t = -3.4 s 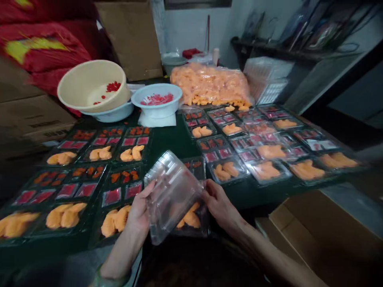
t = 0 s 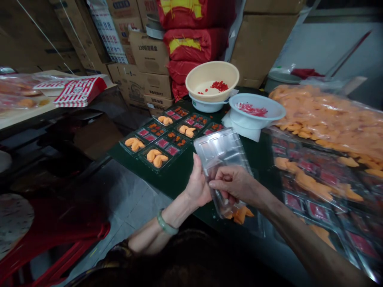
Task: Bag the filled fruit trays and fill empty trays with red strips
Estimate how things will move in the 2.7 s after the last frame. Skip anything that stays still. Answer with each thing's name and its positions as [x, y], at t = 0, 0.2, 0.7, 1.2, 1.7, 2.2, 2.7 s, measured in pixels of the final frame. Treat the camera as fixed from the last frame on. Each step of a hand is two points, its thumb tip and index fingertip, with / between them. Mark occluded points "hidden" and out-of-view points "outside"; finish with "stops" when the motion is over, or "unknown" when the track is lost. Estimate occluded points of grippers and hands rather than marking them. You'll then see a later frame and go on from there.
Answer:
stack of clear plastic lids: [224, 167] [224, 167] [224, 166] [221, 162] [194, 164] [169, 157] [226, 191]
right hand: [210, 183]/[221, 187] [210, 181]/[221, 187] [210, 178]/[219, 185] [212, 176]/[214, 180] [203, 170]/[202, 175] [276, 191]/[275, 199] [266, 197]/[267, 205]

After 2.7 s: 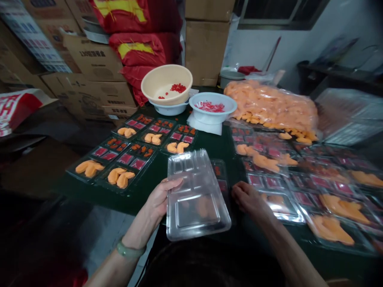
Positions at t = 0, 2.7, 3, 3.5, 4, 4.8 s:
stack of clear plastic lids: [196, 194] [219, 170] [143, 177] [140, 184] [158, 177] [186, 167]
filled fruit tray: [181, 141] [181, 141] [181, 141] [180, 143] [204, 174] hidden
clear plastic lid: [214, 191] [336, 189] stops
left hand: [183, 182]/[186, 178] [203, 168]/[209, 164] [130, 177]/[129, 168] [124, 184]/[123, 176] unknown
right hand: [233, 187]/[235, 194] [296, 162]/[293, 154] [192, 152]/[192, 144] [183, 160]/[186, 160] [206, 204]/[207, 187] [172, 190]/[181, 190]

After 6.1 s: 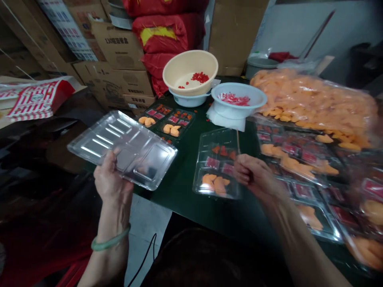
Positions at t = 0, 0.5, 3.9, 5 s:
stack of clear plastic lids: [124, 148] [174, 158] hidden [173, 159]
filled fruit tray: [148, 155] [148, 155] [154, 160] [210, 168]
clear plastic lid: [218, 163] [225, 172] hidden hidden
left hand: [117, 154]/[117, 153] [163, 149]/[167, 146] unknown
right hand: [238, 159]/[246, 168] [247, 176]/[255, 181] [152, 186]/[152, 178] [166, 179]/[175, 179]

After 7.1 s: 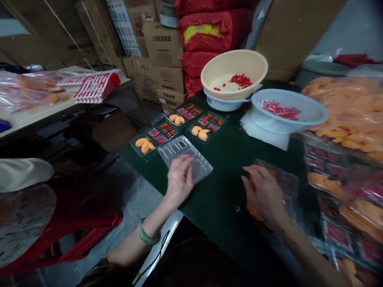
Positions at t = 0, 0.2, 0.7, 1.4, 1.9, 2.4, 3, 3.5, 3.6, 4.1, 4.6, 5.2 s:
stack of clear plastic lids: [186, 158] [186, 158] [186, 158] [176, 169] [178, 168] [175, 170] [177, 167] [189, 165] stops
filled fruit tray: [206, 127] [205, 127] [217, 145] [228, 154] [228, 154] [228, 154] [228, 154] [228, 154] [228, 154] [228, 154] [229, 151] [263, 171]
clear plastic lid: hidden hidden hidden hidden hidden hidden hidden [238, 122] [273, 134] [236, 138] [230, 149] [263, 170]
left hand: [193, 169]/[198, 162] [179, 172]/[182, 169] [165, 185]/[173, 179] [153, 180]/[159, 175] [152, 183]/[161, 178] [149, 176]/[152, 171] [151, 180]/[156, 173] [204, 154]/[215, 149] [215, 157]/[226, 150] [229, 125]/[229, 129] [223, 145]/[218, 138] [253, 153]/[253, 151]
right hand: [243, 175]/[241, 169] [206, 143]/[205, 143] [221, 163]/[224, 162] [164, 177]/[172, 178] [164, 177]/[167, 179] [161, 175]/[166, 176] [160, 180]/[159, 177] [259, 127]/[261, 127] [301, 124]/[309, 126] [269, 135]/[278, 141] [243, 151]/[248, 148] [284, 167]/[289, 159]

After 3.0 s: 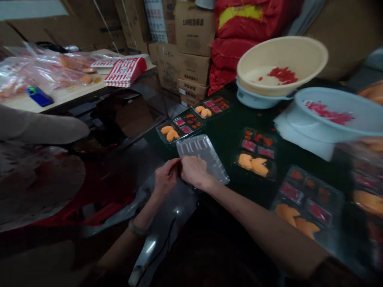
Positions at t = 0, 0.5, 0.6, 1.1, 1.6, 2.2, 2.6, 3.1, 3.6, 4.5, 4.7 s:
stack of clear plastic lids: [202, 159] [221, 159] [221, 159] [221, 159] [221, 159] [221, 159] [221, 159] [221, 159] [212, 162] [254, 223] [255, 218]
filled fruit tray: [256, 155] [256, 155] [256, 155] [256, 155] [260, 151] [306, 179] [313, 209] [321, 194] stops
filled fruit tray: [180, 128] [180, 128] [180, 128] [180, 128] [180, 128] [180, 128] [180, 128] [180, 128] [183, 126] [257, 150] [257, 150]
clear plastic lid: hidden [299, 118] [345, 138] [280, 138] [261, 149] [304, 177] [310, 207] [319, 190] stops
left hand: [177, 167]/[182, 162] [236, 150]/[249, 146] [246, 155]/[258, 149] [274, 122]/[271, 126] [254, 144]/[250, 135] [295, 157]/[294, 155] [300, 189]/[291, 168] [238, 126]/[238, 119] [187, 131]/[181, 118] [246, 151]/[240, 136] [222, 179]/[221, 169]
right hand: [185, 169]/[184, 166] [331, 127]/[337, 127] outside [328, 139]/[341, 147] [277, 153]/[283, 151] [337, 179]/[342, 171] [307, 234]/[332, 217] [288, 203]/[299, 184] [233, 159]/[230, 160] [262, 214]/[267, 216] [236, 218]/[248, 224]

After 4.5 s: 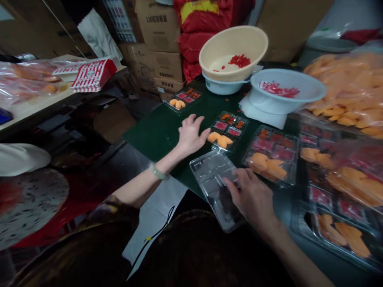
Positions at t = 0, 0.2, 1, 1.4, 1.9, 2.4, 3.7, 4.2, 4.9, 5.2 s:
stack of clear plastic lids: [220, 188] [222, 185] [223, 186] [224, 186] [224, 186] [227, 183] [222, 173] stops
filled fruit tray: [183, 99] [183, 99] [183, 99] [183, 99] [183, 99] [183, 99] [185, 104] [164, 133] [164, 141] [162, 140]
clear plastic lid: hidden hidden hidden hidden hidden hidden [224, 129] [205, 126] [189, 132] [187, 130]
left hand: [209, 131]/[204, 120] [190, 158]/[189, 149] [198, 178]/[196, 167] [202, 188]/[197, 166] [202, 189]/[197, 167] [201, 190]/[197, 163] [193, 114]/[181, 100] [169, 122]/[164, 114] [161, 121]/[159, 129] [151, 118]/[154, 124]
right hand: [227, 180]/[232, 181] [209, 189]/[218, 191] [209, 187]/[219, 188] [206, 187]/[217, 187] [206, 184]/[217, 186] [211, 183]/[211, 186] [243, 121]/[248, 115] [222, 124]/[224, 116] [197, 126]/[200, 120] [191, 126]/[194, 120]

